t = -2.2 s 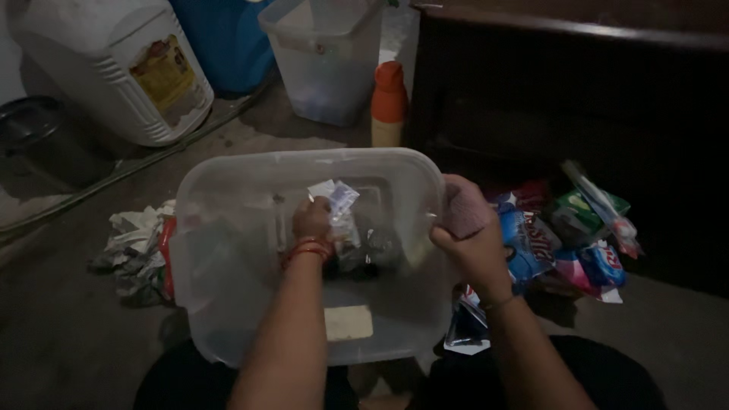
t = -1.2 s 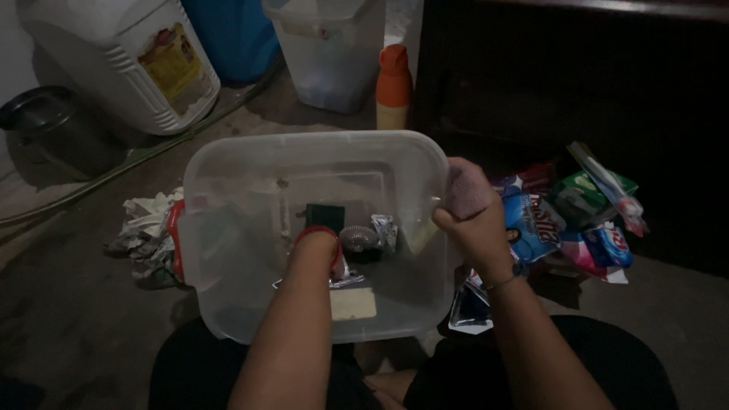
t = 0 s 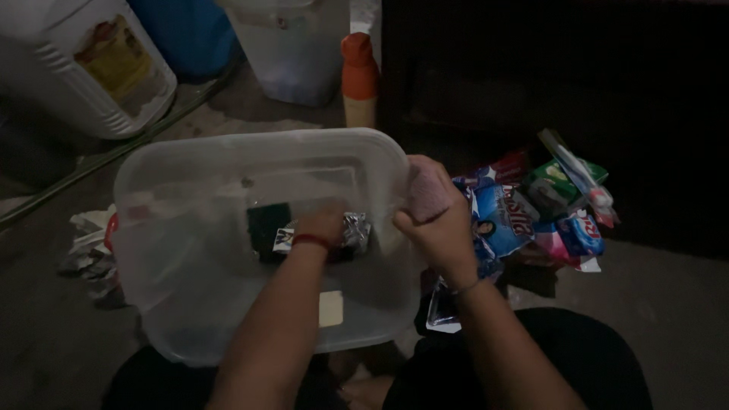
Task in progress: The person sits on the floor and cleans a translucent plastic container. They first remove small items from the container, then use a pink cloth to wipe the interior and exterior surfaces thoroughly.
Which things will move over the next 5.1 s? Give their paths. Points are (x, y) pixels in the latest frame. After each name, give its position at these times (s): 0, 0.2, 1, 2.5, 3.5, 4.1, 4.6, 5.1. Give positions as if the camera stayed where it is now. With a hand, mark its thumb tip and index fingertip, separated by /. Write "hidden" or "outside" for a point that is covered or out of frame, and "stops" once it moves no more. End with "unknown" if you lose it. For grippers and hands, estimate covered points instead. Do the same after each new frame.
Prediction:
strip of silver sachets: (342, 235) (340, 234) (312, 197) (500, 221) stops
green scouring pad: (268, 225) (268, 225) (268, 225) (268, 225) (290, 219) (310, 230) (313, 238) (319, 237)
left hand: (338, 223)/(342, 210) (345, 228)/(351, 218) (305, 190)/(296, 185) (439, 143)/(418, 119) (304, 243)/(286, 239) (294, 223)/(286, 202) (297, 213)/(288, 214) (298, 201)/(297, 202)

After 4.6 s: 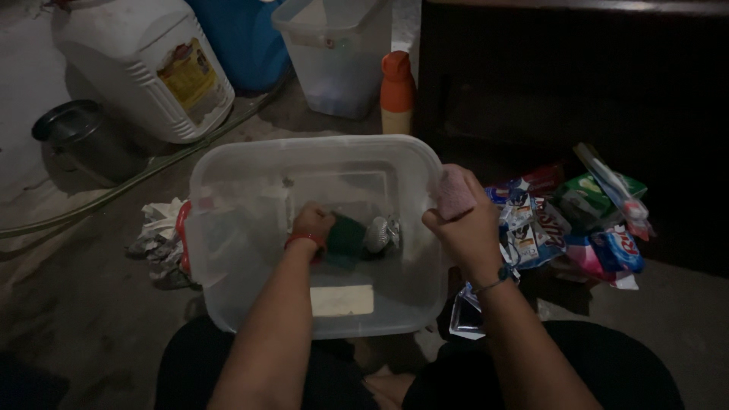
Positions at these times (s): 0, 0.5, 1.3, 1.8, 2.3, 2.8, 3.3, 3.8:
translucent plastic container with red clips: (317, 237) (316, 236) (314, 233) (315, 237) (315, 235) (317, 239) (313, 238) (289, 233)
green scouring pad: (344, 239) (350, 237) (377, 237) (376, 242) (369, 236) (316, 199) (355, 222) (588, 150)
steel wool scrubber: (379, 233) (379, 233) hidden hidden hidden (338, 180) (420, 163) (590, 74)
left hand: (330, 215)/(322, 215) (332, 203)/(331, 205) (370, 213)/(367, 222) (367, 218)/(364, 227) (362, 211)/(351, 219) (301, 172)/(310, 170) (333, 193)/(342, 176) (575, 111)/(559, 113)
right hand: (425, 214)/(441, 170) (425, 214)/(438, 171) (427, 209)/(438, 166) (424, 213)/(435, 170) (427, 213)/(439, 169) (428, 212)/(441, 171) (425, 215)/(437, 174) (424, 216)/(430, 202)

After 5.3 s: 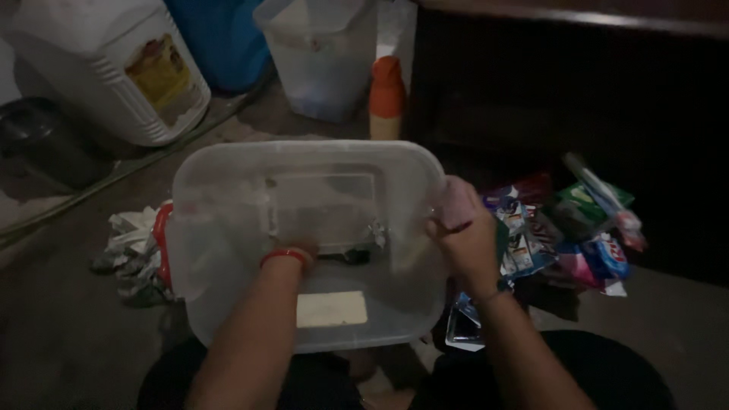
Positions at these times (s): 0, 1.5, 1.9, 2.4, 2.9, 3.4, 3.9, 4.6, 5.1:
translucent plastic container with red clips: (308, 245) (304, 235) (306, 247) (300, 248) (319, 246) (291, 206) (283, 209) (293, 212) (262, 156)
pink cloth: (456, 203) (454, 192) (461, 205) (452, 203) (457, 207) (356, 141) (311, 140) (290, 188) (351, 224)
black brush: (344, 256) (448, 242) hidden hidden hidden hidden hidden hidden hidden
left hand: (307, 257)/(308, 253) (390, 290)/(418, 269) (556, 263)/(540, 212) (430, 246)/(405, 239) (214, 212)/(181, 194) (198, 223)/(181, 226) (216, 237)/(203, 240) (209, 197)/(222, 197) (208, 225)/(215, 224)
right hand: (428, 224)/(440, 181) (417, 217)/(431, 219) (421, 225)/(453, 186) (408, 233)/(447, 187) (434, 230)/(448, 186) (348, 165)/(321, 116) (310, 168)/(277, 125) (305, 229)/(273, 171) (319, 260)/(279, 248)

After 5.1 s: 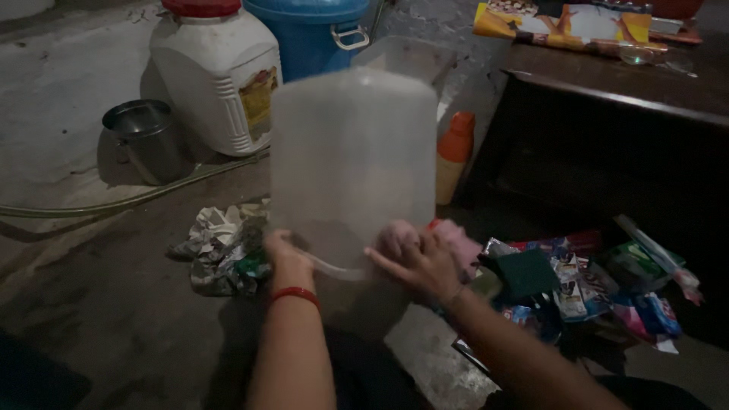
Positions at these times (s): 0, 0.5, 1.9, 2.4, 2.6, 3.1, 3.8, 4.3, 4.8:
translucent plastic container with red clips: (353, 173) (365, 172) (457, 257) (465, 259) (463, 252) (477, 257) (467, 259) (487, 260) (475, 252)
pink cloth: (431, 243) (423, 258) (500, 143) (599, 89) (684, 100) (468, 174) (412, 224) (448, 148) (424, 140)
left hand: (288, 226)/(288, 227) (274, 218)/(285, 223) (405, 197)/(384, 172) (387, 221)/(385, 170) (385, 221)/(380, 173) (411, 235)/(391, 179) (397, 233)/(395, 218) (422, 232)/(413, 177) (417, 149)/(407, 138)
right hand: (392, 271)/(367, 253) (391, 280)/(368, 270) (507, 168)/(481, 129) (567, 85)/(581, 67) outside (515, 88)/(511, 66) (394, 164)/(389, 165) (455, 107)/(456, 111) (409, 148)/(433, 122)

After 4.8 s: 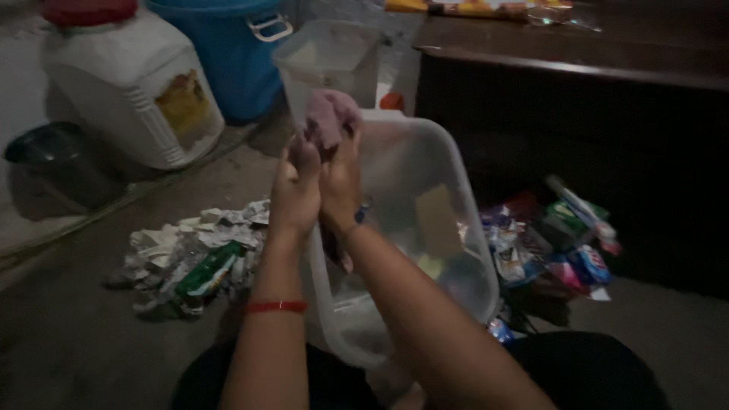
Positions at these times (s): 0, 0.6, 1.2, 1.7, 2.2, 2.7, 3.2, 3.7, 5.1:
translucent plastic container with red clips: (396, 237) (368, 243) (398, 265) (386, 259) (391, 264) (385, 263) (368, 264) (375, 255) (376, 249)
pink cloth: (330, 131) (301, 266) (329, 236) (319, 289) (320, 252) (316, 307) (295, 215) (316, 225) (331, 286)
left hand: (313, 144)/(315, 131) (239, 149)/(280, 136) (309, 166)/(322, 146) (305, 168)/(311, 140) (312, 213)/(320, 149) (303, 212)/(310, 148) (288, 194)/(286, 148) (300, 197)/(306, 143) (294, 189)/(311, 164)
right hand: (316, 142)/(337, 111) (298, 267)/(289, 233) (335, 172)/(310, 184) (299, 289)/(293, 306) (309, 200)/(295, 198) (302, 271)/(298, 278) (293, 214)/(287, 192) (302, 219)/(304, 211) (307, 246)/(307, 242)

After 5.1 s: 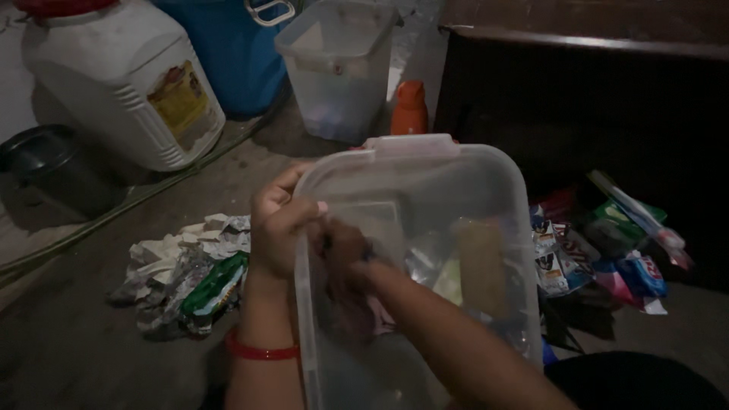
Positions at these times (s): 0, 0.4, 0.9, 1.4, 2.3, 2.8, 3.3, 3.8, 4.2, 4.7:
pink cloth: (353, 298) (378, 261) (383, 277) (379, 291) (355, 273) (347, 247) (341, 206) (397, 180) (389, 203) (431, 218)
left hand: (315, 204)/(333, 172) (306, 227)/(321, 193) (302, 213)/(321, 178) (300, 215)/(315, 178) (306, 212)/(327, 173) (303, 207)/(319, 175) (305, 207)/(321, 174) (312, 204)/(328, 172) (309, 212)/(326, 175) (314, 213)/(330, 179)
right hand: (325, 256)/(324, 250) (332, 226)/(329, 206) (391, 211)/(396, 184) (395, 228)/(406, 232) (325, 217)/(314, 210) (332, 184)/(334, 174) (316, 220)/(323, 201) (355, 190)/(389, 154) (405, 154)/(417, 110) (419, 155)/(422, 132)

